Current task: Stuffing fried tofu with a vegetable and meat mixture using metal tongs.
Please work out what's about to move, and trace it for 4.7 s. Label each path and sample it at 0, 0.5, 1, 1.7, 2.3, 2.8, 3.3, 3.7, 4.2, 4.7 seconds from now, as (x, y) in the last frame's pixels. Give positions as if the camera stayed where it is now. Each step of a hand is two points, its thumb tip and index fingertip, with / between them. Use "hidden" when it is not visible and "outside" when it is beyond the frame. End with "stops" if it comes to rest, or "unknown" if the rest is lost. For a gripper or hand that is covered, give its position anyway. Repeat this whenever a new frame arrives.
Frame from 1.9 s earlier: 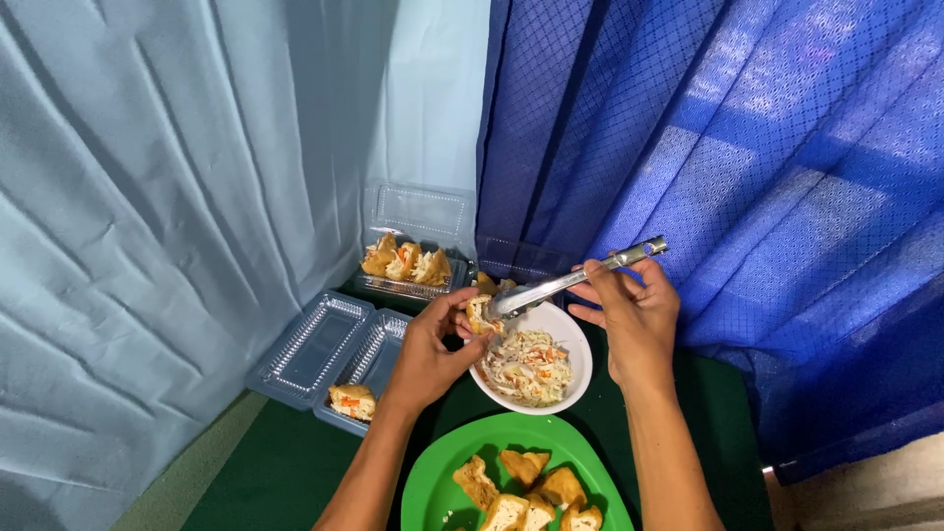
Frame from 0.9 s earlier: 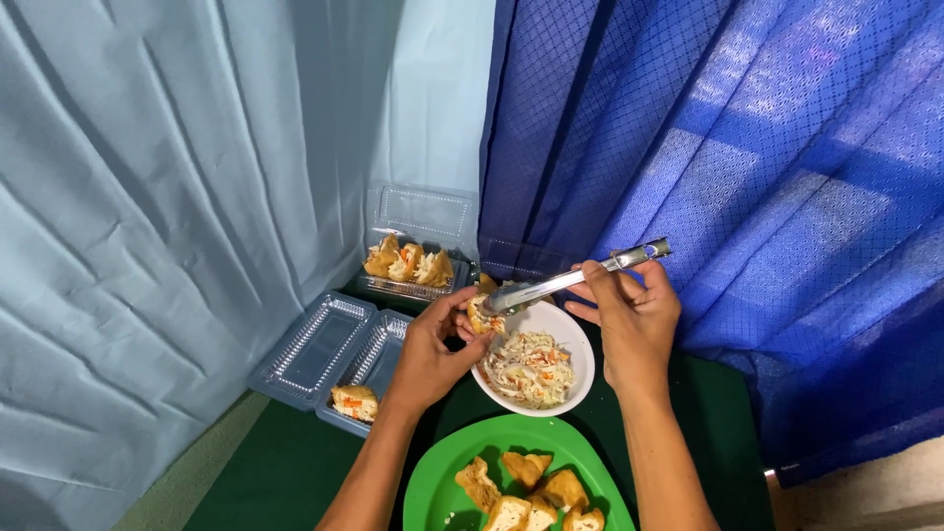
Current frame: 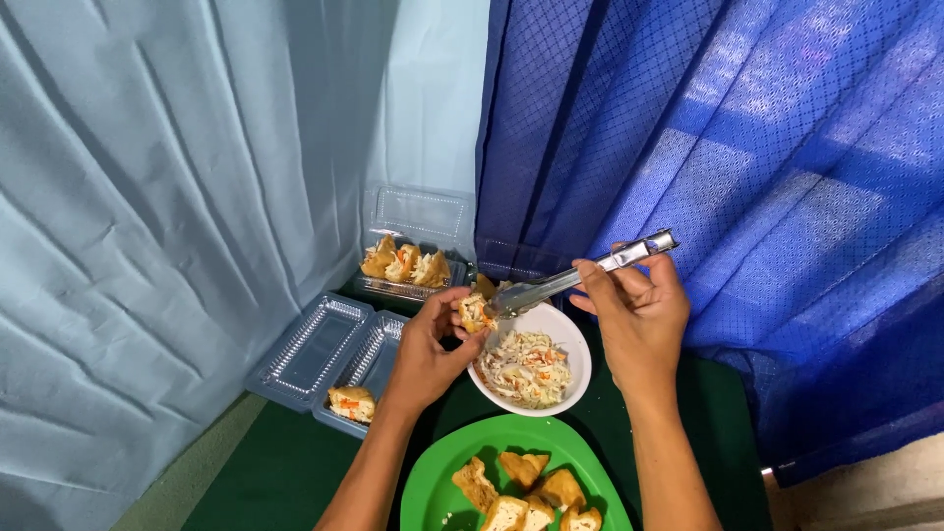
right hand: (582, 267)/(610, 254) (583, 268)/(613, 251) (577, 273)/(609, 248) (566, 277)/(596, 250) (572, 271)/(598, 255) (614, 260)/(636, 252) (596, 267)/(621, 251) (605, 263)/(631, 252) (613, 259)/(639, 248) (575, 270)/(602, 257)

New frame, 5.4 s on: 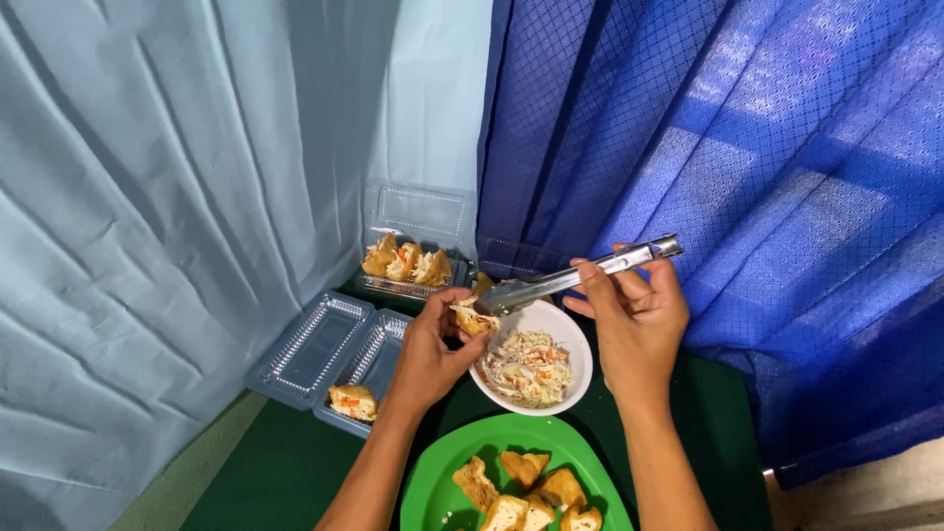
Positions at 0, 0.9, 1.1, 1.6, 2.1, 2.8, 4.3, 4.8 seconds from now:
right hand: (586, 269)/(613, 249) (560, 277)/(592, 255) (589, 270)/(620, 251) (552, 282)/(585, 257) (567, 278)/(602, 252) (577, 272)/(604, 255) (558, 283)/(591, 254) (577, 278)/(612, 247)

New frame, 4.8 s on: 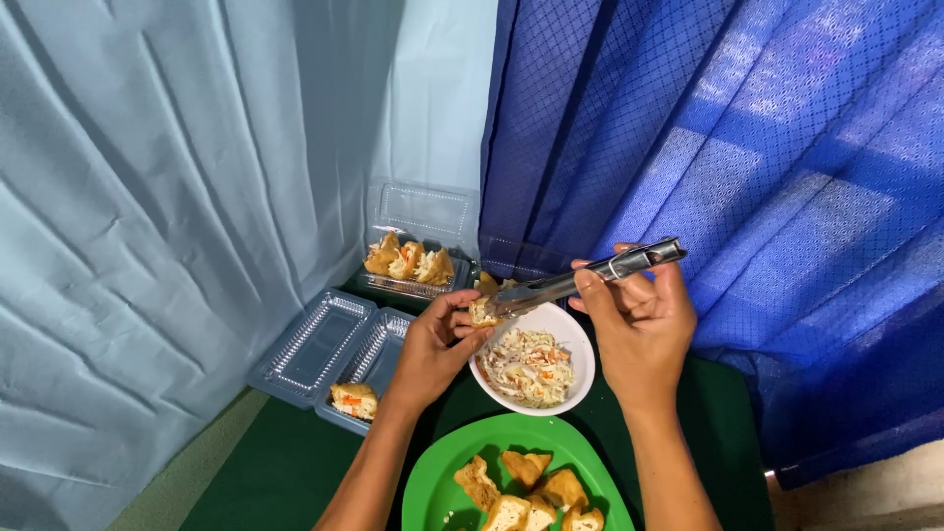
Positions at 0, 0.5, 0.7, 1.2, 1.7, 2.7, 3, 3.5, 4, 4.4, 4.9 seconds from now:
metal tongs: (586, 277) (589, 276) (585, 277) (582, 279) (575, 280) (614, 269) (572, 286) (565, 293) (603, 277) (600, 277) (574, 283)
stuffed fried tofu piece: (485, 313) (476, 316) (478, 316) (483, 316) (477, 320) (478, 311) (465, 303) (467, 305) (490, 319) stops
left hand: (490, 337)/(475, 299) (492, 337)/(477, 298) (495, 336)/(477, 295) (491, 338)/(478, 298) (494, 337)/(480, 295) (492, 332)/(475, 292) (469, 319)/(455, 288) (474, 323)/(452, 291) (493, 342)/(483, 300) (492, 341)/(482, 298) (490, 339)/(480, 292)
right hand: (582, 277)/(617, 247) (586, 275)/(623, 247) (580, 276)/(617, 250) (573, 281)/(605, 251) (566, 284)/(601, 254) (614, 264)/(652, 244) (562, 287)/(587, 259) (554, 295)/(574, 264) (601, 283)/(627, 250) (606, 282)/(630, 249) (594, 268)/(607, 268)

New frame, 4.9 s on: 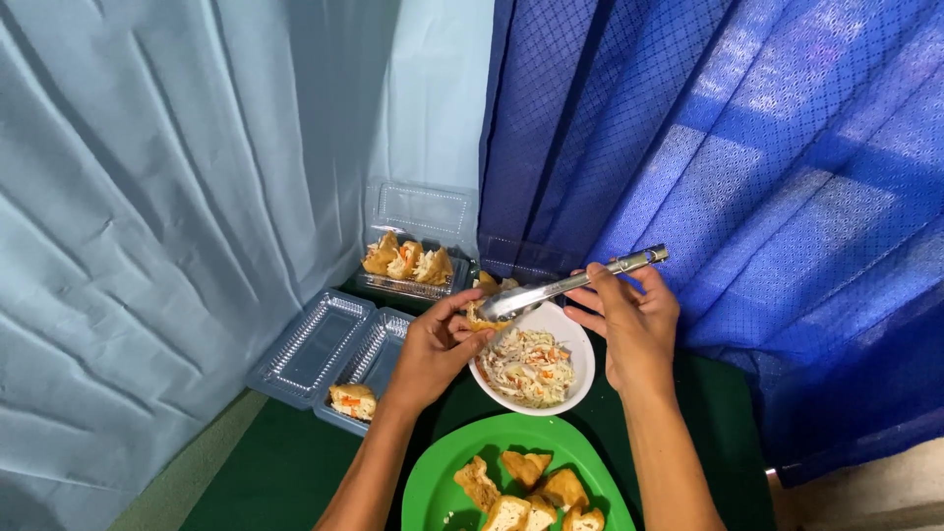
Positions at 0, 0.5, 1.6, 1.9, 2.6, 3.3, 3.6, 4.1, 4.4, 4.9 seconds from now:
metal tongs: (572, 282) (591, 276) (551, 299) (583, 283) (581, 289) (577, 301) (536, 322) (591, 285) (558, 311) (570, 306)
right hand: (591, 266)/(605, 267) (613, 260)/(629, 261) (546, 292)/(572, 274) (572, 280)/(609, 261) (576, 289)/(605, 268) (566, 304)/(583, 272) (521, 331)/(532, 295) (577, 283)/(605, 265) (546, 318)/(561, 282) (554, 314)/(567, 281)

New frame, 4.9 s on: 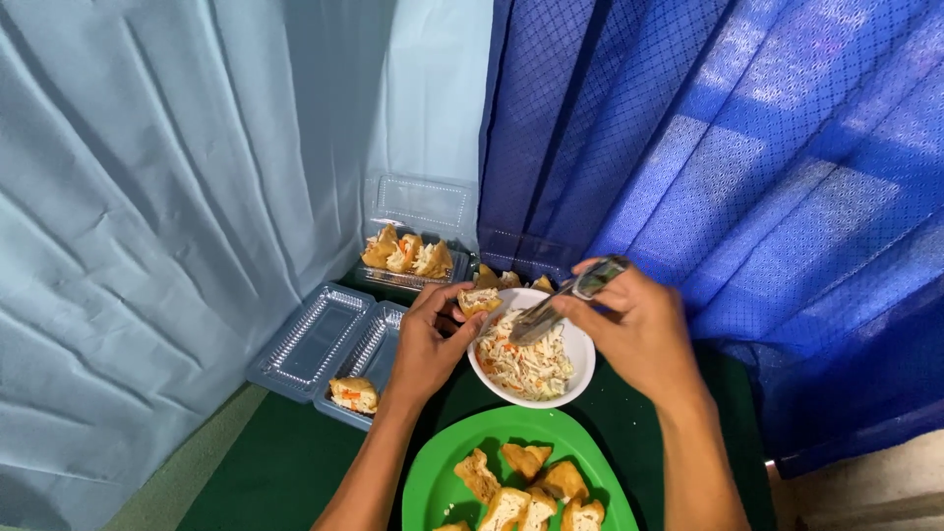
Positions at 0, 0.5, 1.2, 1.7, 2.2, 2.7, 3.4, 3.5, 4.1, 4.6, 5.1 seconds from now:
metal tongs: (569, 298) (576, 295) (592, 272) (595, 271) (570, 280) (596, 269) (573, 298) (584, 293) (585, 297) (602, 290) (585, 271)
left hand: (482, 319)/(468, 286) (478, 318)/(467, 285) (488, 334)/(480, 294) (488, 333)/(478, 289) (493, 334)/(482, 288) (490, 322)/(474, 277) (471, 305)/(446, 267) (471, 308)/(445, 267) (471, 310)/(449, 270) (475, 318)/(462, 280) (483, 329)/(470, 289)
right hand: (554, 306)/(567, 273) (570, 299)/(582, 269) (608, 267)/(628, 247) (615, 257)/(631, 252) (598, 257)/(604, 267) (629, 247)/(633, 256) (571, 290)/(587, 272) (586, 284)/(603, 266) (581, 292)/(599, 270) (606, 274)/(625, 265) (607, 255)/(622, 252)

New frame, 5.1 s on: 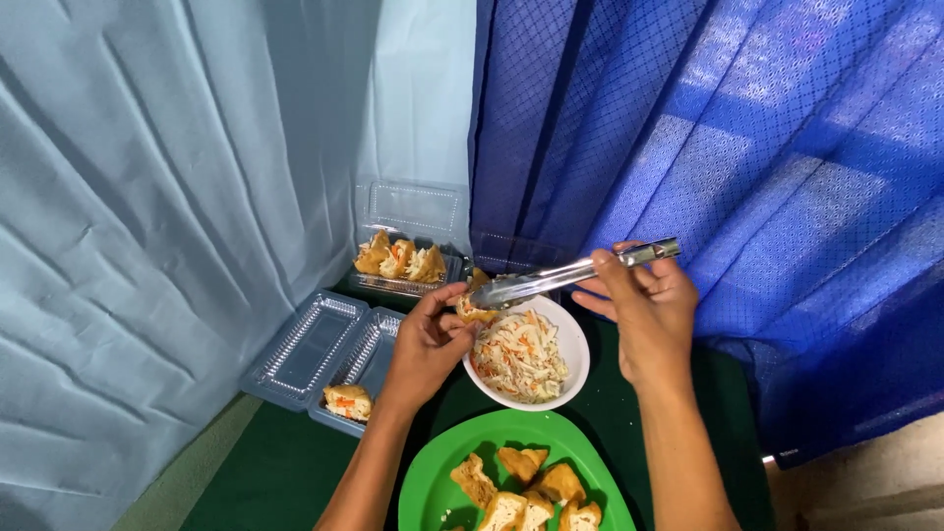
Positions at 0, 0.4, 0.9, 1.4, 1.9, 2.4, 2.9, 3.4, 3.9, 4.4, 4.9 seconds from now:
metal tongs: (575, 271) (582, 269) (570, 278) (589, 271) (580, 298) (603, 288) (601, 292) (557, 302) (606, 284) (589, 269) (605, 266)
right hand: (597, 255)/(612, 252) (611, 250)/(624, 250) (590, 256)/(605, 260) (618, 249)/(632, 250) (576, 283)/(598, 272) (609, 269)/(630, 264) (598, 280)/(621, 264) (551, 293)/(566, 275) (612, 265)/(632, 260) (615, 251)/(629, 250) (640, 244)/(652, 243)

